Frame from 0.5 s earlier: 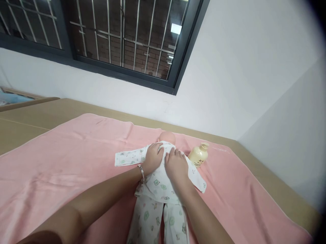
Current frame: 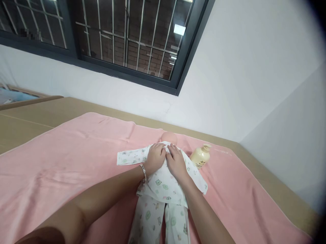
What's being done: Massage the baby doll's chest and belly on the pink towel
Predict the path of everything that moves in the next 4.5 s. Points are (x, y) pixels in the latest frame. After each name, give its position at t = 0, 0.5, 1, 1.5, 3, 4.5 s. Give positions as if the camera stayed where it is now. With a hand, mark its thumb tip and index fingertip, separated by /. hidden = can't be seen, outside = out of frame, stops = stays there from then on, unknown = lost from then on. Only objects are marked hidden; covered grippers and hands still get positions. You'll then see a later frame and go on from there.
right hand: (169, 151)/(167, 145) (171, 151)/(173, 152) (172, 151)/(172, 147) (172, 151)/(172, 149) (173, 153)/(172, 150) (175, 153)/(174, 149)

